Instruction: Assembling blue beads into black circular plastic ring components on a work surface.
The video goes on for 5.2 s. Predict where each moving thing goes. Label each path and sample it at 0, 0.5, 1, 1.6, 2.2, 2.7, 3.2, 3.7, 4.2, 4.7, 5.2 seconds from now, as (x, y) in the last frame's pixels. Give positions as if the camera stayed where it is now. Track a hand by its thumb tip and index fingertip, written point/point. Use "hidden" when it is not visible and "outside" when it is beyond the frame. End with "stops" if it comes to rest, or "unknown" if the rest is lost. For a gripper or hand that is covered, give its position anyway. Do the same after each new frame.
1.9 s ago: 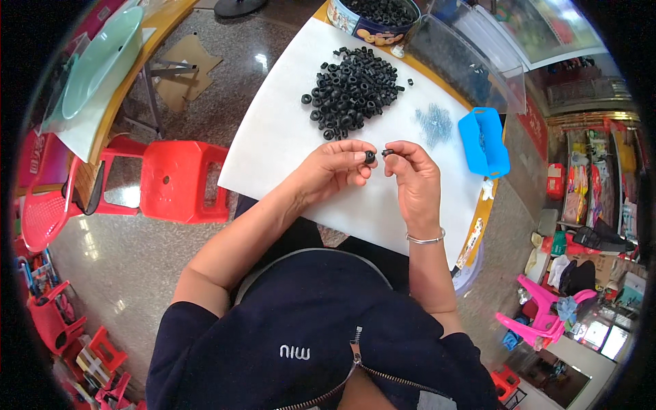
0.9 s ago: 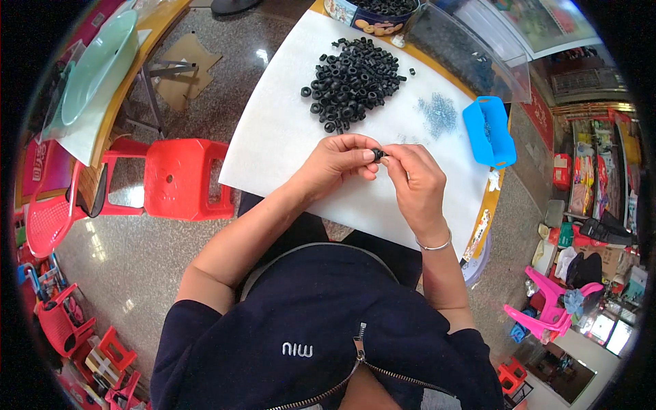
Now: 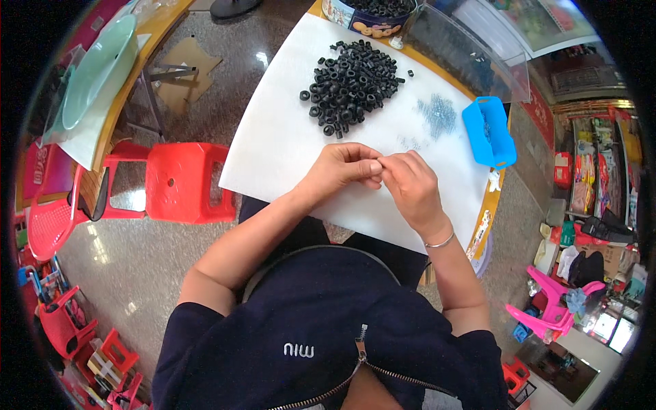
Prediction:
black plastic ring: (376, 158) (377, 158) (376, 157) (376, 155) (376, 155) (373, 149) (372, 148) (372, 148) (372, 148) (367, 144) (364, 146)
small black plastic insert: hidden hidden hidden hidden (384, 155) (385, 154) (381, 155) (388, 151) (380, 143) (381, 120) (389, 127)
left hand: (377, 163)/(380, 159) (373, 156)/(384, 158) (371, 154)/(381, 159) (371, 154)/(384, 153) (370, 154)/(378, 149) (366, 147)/(375, 144) (366, 147)/(373, 142) (365, 144)/(374, 141) (366, 145)/(375, 142) (362, 141)/(370, 138) (359, 144)/(367, 141)
right hand: (385, 172)/(385, 162) (382, 166)/(382, 153) (378, 163)/(374, 146) (384, 163)/(380, 149) (390, 161)/(388, 149) (387, 162)/(387, 150) (384, 161)/(385, 148) (393, 156)/(390, 147) (385, 156)/(384, 150) (405, 134)/(405, 128) (382, 122)/(378, 114)

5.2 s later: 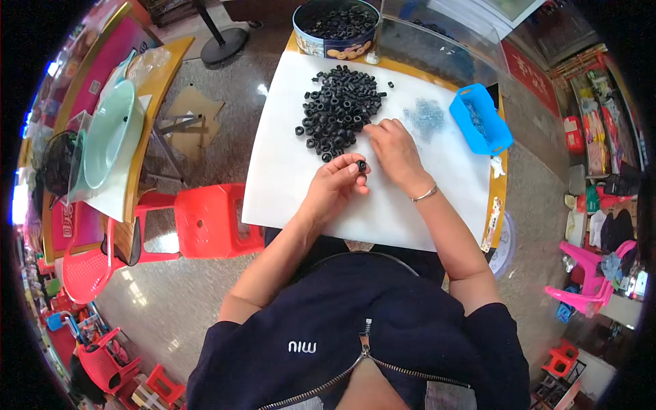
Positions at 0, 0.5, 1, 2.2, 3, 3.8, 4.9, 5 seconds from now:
small black plastic insert: (378, 143) (386, 149) (388, 164) hidden hidden hidden (378, 164) (378, 165)
left hand: (355, 164)/(363, 160) (352, 161)/(359, 156) (365, 163)/(372, 155) (369, 170)/(374, 162) (375, 168)/(384, 174) (365, 172)/(379, 177) (364, 167)/(373, 160) (364, 167)/(373, 161)
right hand: (374, 138)/(369, 131) (393, 151)/(385, 144) (395, 169)/(390, 158) (391, 177)/(383, 165) (386, 170)/(382, 159) (381, 180)/(374, 169) (386, 167)/(380, 159) (383, 168)/(378, 159)

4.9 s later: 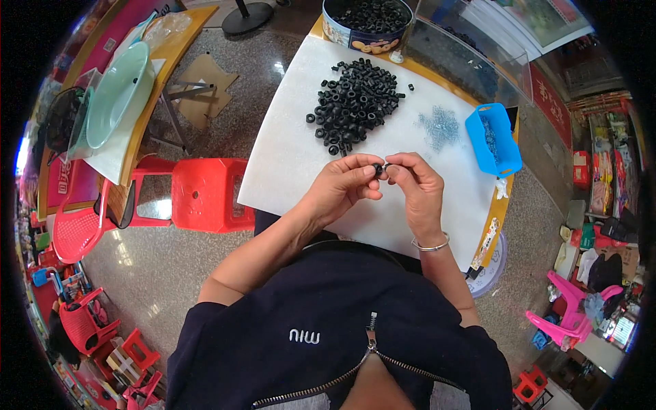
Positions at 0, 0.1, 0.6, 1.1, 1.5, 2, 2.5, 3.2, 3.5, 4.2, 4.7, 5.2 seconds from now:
left hand: (370, 166)/(381, 160) (371, 167)/(381, 162) (367, 163)/(378, 158) (367, 164)/(380, 160) (366, 163)/(378, 161) (364, 165)/(371, 163) (366, 166)/(373, 163) (371, 173)/(377, 170) (373, 170)/(382, 173) (362, 164)/(374, 172) (366, 170)/(377, 166) (372, 169)/(383, 166)
right hand: (393, 170)/(388, 161) (390, 171)/(386, 161) (391, 170)/(387, 158) (389, 170)/(382, 157) (389, 172)/(381, 159) (385, 174)/(378, 162) (385, 172)/(381, 162) (377, 179)/(372, 164) (379, 165)/(369, 154) (374, 174)/(365, 163) (381, 177)/(378, 165) (386, 172)/(384, 164)

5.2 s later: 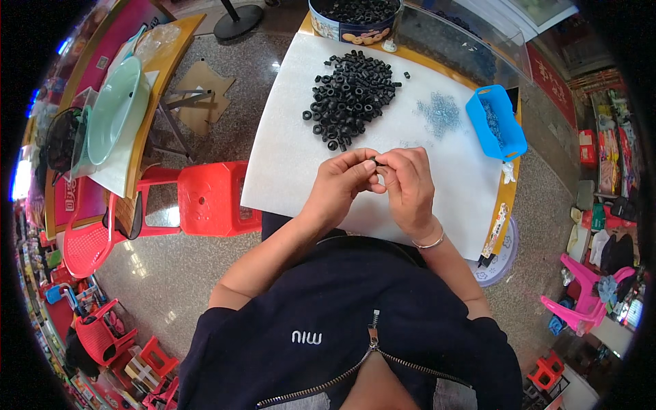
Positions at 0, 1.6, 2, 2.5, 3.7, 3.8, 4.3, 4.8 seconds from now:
black plastic ring: (374, 162) (377, 159) (377, 159) (361, 157) (367, 153) stops
small black plastic insert: hidden (388, 155) (388, 155) (380, 162) (375, 161) (375, 161) stops
left hand: (373, 162)/(383, 158) (371, 158)/(381, 152) (370, 159)/(382, 152) (354, 156)/(361, 151) (361, 153)/(368, 144) stops

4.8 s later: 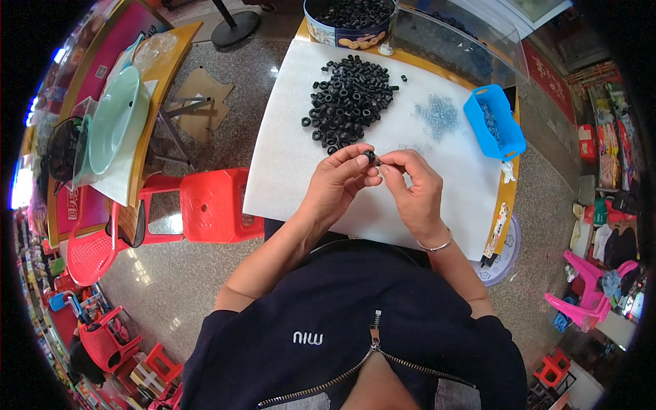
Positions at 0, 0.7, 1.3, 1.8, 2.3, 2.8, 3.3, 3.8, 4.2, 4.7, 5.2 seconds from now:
black plastic ring: (369, 157) (373, 164) (370, 172) (375, 170) (375, 176) (372, 175) (373, 176) (371, 180) (371, 182) hidden hidden
small black plastic insert: (377, 162) hidden hidden (384, 172) (383, 176) (383, 175) (383, 175) hidden hidden hidden hidden
left hand: (363, 157)/(370, 150) (367, 163)/(374, 155) (363, 169)/(372, 164) (365, 168)/(375, 162) (365, 172)/(375, 167) (368, 176)/(374, 167) (364, 172)/(375, 166) (367, 183)/(373, 172) (367, 182)/(374, 177) (379, 188)/(386, 188) (386, 174)/(394, 178)
right hand: (390, 166)/(387, 159) (389, 166)/(384, 158) (382, 178)/(379, 166) (392, 173)/(385, 162) (393, 178)/(387, 167) (387, 181)/(382, 170) (391, 177)/(385, 165) (389, 186)/(384, 179) (382, 186)/(376, 177) (383, 195)/(380, 186) (387, 171)/(373, 164)

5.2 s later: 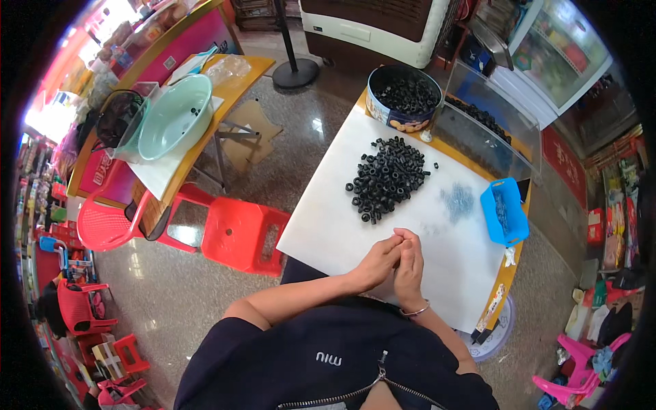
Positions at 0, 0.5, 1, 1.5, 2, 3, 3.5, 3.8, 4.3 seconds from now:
left hand: (405, 245)/(411, 250) (400, 237)/(407, 242) (398, 248)/(403, 249) (387, 241)/(393, 239) (382, 242)/(387, 238) (397, 236)/(403, 236) (398, 227)/(404, 226) (400, 226)/(406, 225) (400, 222)/(407, 222)
right hand: (408, 243)/(397, 234) (405, 247)/(403, 237) (405, 256)/(406, 249) (399, 251)/(401, 243) (395, 255)/(398, 246) (412, 252)/(416, 251) (409, 244)/(410, 246) (409, 241)/(411, 238) (417, 240)/(417, 235)

